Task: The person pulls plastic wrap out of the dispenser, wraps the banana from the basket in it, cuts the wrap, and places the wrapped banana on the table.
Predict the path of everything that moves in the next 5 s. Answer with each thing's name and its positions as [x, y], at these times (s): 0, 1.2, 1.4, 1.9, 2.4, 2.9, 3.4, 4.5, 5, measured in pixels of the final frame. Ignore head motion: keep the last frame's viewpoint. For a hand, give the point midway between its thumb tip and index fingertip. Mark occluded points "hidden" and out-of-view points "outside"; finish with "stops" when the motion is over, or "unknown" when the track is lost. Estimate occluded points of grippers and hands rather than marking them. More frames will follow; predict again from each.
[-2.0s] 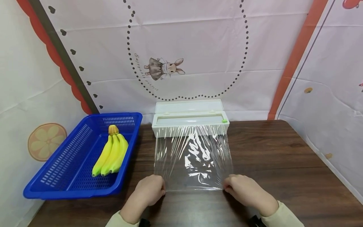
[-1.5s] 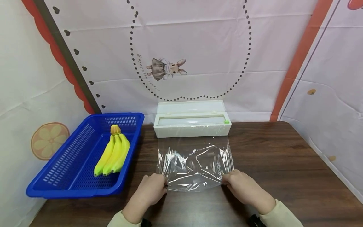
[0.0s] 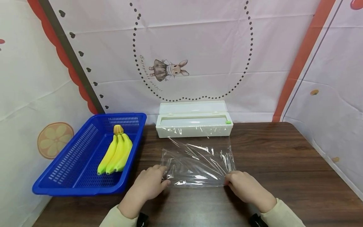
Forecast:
left hand: [166, 176] [156, 155] [155, 152] [151, 144] [149, 138] [143, 131] [137, 126] [121, 124] [118, 124]

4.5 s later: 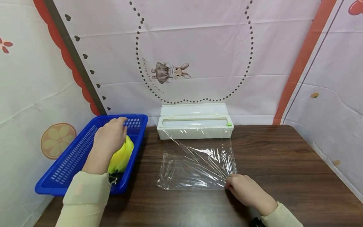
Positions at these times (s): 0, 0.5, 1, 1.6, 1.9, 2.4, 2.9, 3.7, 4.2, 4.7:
left hand: [123, 124] [120, 125] [118, 127] [117, 125] [119, 131] [120, 132] unknown

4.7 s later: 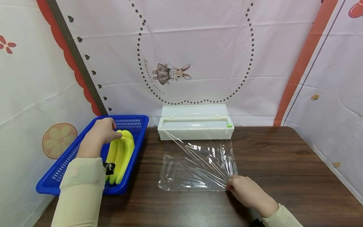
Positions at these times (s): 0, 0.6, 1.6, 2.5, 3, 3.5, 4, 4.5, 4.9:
bunch of yellow bananas: [119, 154] [119, 150] [120, 143] [123, 138] [126, 136] [130, 134] [140, 133] [150, 134] [155, 136]
left hand: [115, 133] [116, 128] [118, 120] [120, 115] [123, 113] [128, 112] [138, 111] [149, 112] [155, 114]

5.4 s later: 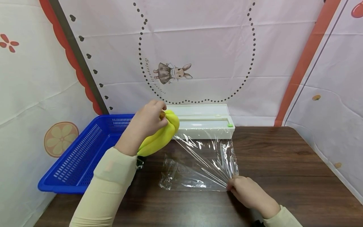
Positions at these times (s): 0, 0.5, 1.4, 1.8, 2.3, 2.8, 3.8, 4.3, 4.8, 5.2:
bunch of yellow bananas: [160, 136] [166, 138] [179, 140] [184, 143] [191, 146] [194, 150] [194, 150] [193, 148] stops
left hand: [162, 115] [168, 117] [181, 122] [186, 126] [195, 129] [199, 134] [207, 139] [211, 140] [214, 140] [217, 139]

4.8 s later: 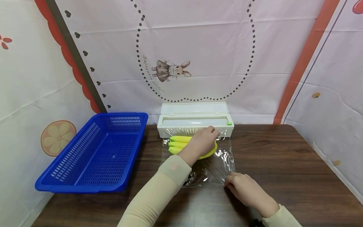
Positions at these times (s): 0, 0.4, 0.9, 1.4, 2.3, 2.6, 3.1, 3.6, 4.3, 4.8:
left hand: [213, 138] [216, 138] [217, 138] [217, 138] [211, 141] [208, 144] [204, 150] [201, 153] [195, 163] [187, 171]

